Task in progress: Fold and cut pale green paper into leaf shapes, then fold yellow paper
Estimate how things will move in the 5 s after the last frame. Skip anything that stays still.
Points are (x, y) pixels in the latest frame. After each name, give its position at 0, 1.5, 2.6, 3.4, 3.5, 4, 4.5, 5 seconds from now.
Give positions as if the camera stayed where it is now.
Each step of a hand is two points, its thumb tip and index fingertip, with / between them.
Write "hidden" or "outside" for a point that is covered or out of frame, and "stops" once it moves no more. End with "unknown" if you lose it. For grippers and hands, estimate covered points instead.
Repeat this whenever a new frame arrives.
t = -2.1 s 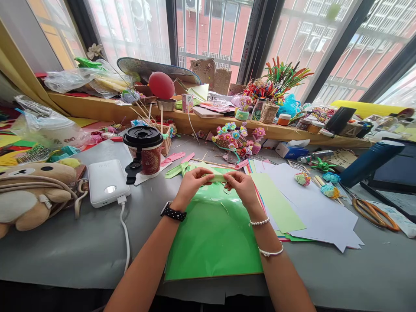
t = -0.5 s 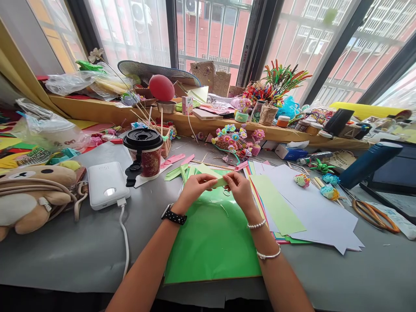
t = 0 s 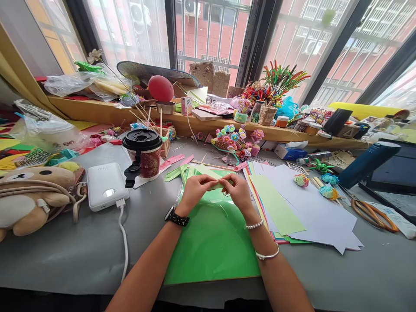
pale green paper piece: (218, 184) (213, 180) (213, 182) (213, 175) stops
left hand: (219, 182)/(218, 184) (211, 176)/(207, 169) (218, 182)/(208, 168) (216, 181)/(209, 167) (216, 180)/(210, 166) (217, 181)/(212, 172) stops
right hand: (219, 179)/(221, 183) (218, 185)/(220, 189) (219, 182)/(219, 192) (222, 182)/(220, 180) (223, 182)/(221, 179) (222, 184)/(220, 181) (222, 183)/(222, 182) (221, 183)/(222, 185)

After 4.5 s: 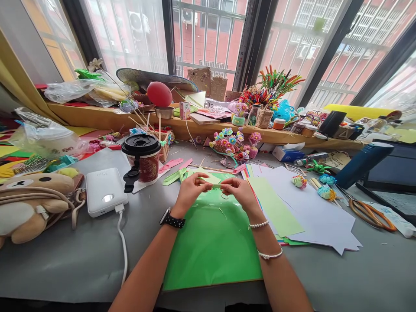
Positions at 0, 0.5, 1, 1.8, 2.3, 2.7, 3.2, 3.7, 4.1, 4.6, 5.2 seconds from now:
left hand: (215, 184)/(210, 178) (214, 183)/(209, 176) (215, 183)/(209, 175) (212, 181)/(210, 181) (211, 182)/(207, 175) (209, 181)/(209, 181) (212, 183)/(208, 172) (212, 182)/(208, 176) (214, 183)/(214, 183) (211, 181)/(211, 180) (207, 179)/(207, 177)
right hand: (220, 186)/(221, 185) (219, 186)/(220, 188) (221, 184)/(222, 186) (222, 183)/(222, 185) (225, 181)/(224, 183) (225, 181)/(225, 183) (225, 182)/(224, 183) (224, 182)/(223, 183) (221, 185)/(220, 183) (224, 183)/(224, 182) (227, 180)/(228, 179)

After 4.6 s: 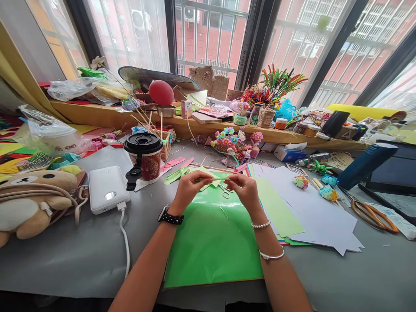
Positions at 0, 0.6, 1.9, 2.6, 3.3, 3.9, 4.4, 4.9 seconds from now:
pale green paper piece: (219, 179) (219, 174) (220, 176) (214, 176) (213, 176) (207, 172) (181, 168) hidden
pale green paper piece: (216, 183) (216, 183) (216, 183) (216, 183) (216, 183) (216, 183) (210, 177) (216, 162)
left hand: (213, 180)/(213, 179) (209, 178)/(208, 176) (211, 180)/(211, 180) (210, 179)/(205, 165) (212, 178)/(209, 175) (203, 172)/(195, 169) (191, 168)/(187, 167) (190, 167)/(186, 172)
right hand: (225, 182)/(225, 181) (229, 180)/(229, 179) (230, 181)/(230, 180) (228, 177)/(227, 183) (227, 177)/(226, 183) (231, 174)/(230, 180) (217, 188)/(215, 188) (220, 184)/(220, 173)

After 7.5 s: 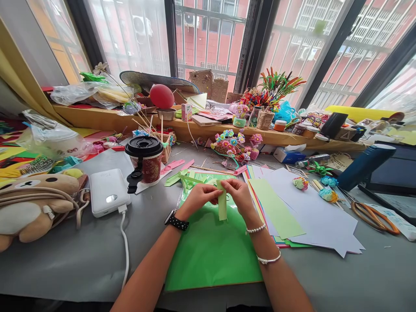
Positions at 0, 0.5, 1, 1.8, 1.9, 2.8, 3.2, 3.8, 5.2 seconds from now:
pale green paper piece: (222, 200) (221, 199) (215, 189) (212, 184) (211, 183) (220, 199) (221, 201) (222, 203) (216, 182)
left hand: (224, 193)/(223, 200) (222, 191)/(222, 196) (216, 183)/(215, 187) (213, 179)/(212, 183) (212, 179)/(212, 182) (220, 192)/(219, 196) (217, 185)/(217, 187) (218, 185)/(217, 189) (207, 176)/(204, 178)
right hand: (222, 182)/(221, 187) (221, 182)/(220, 186) (216, 188)/(217, 195) (215, 189)/(216, 194) (215, 189)/(216, 193) (221, 185)/(221, 189) (220, 186)/(220, 190) (220, 184)/(221, 191) (229, 179)/(228, 175)

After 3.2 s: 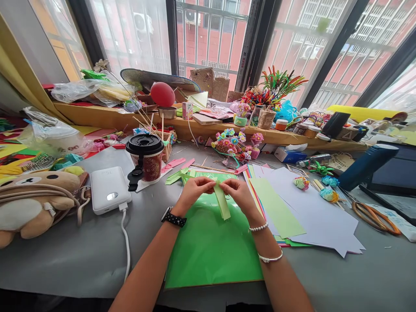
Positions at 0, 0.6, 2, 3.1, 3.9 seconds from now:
pale green paper piece: (222, 200) (223, 202) (217, 181) stops
left hand: (217, 184)/(217, 185) (218, 184)/(218, 187) (207, 174)/(204, 177) (215, 181)/(214, 178) (213, 182)/(215, 182)
right hand: (220, 185)/(221, 189) (221, 182)/(222, 190) (229, 178)/(228, 174) (220, 185)/(218, 186) (222, 184)/(219, 184)

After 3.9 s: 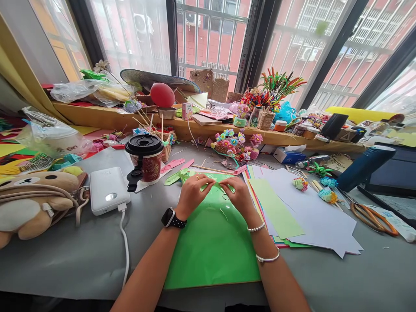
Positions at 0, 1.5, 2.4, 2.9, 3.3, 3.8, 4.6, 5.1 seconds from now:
left hand: (213, 183)/(214, 183) (202, 176)/(206, 174) (207, 180)/(209, 180) (212, 184)/(212, 184) (210, 184)/(213, 183) (212, 184)/(213, 185) (223, 192)/(224, 185) (223, 190)/(225, 187)
right hand: (222, 185)/(219, 185) (229, 181)/(225, 182) (225, 183)/(223, 184) (230, 181)/(227, 181) (223, 184)/(221, 184) (227, 182)/(224, 182) (222, 184)/(218, 180) (221, 183)/(217, 179)

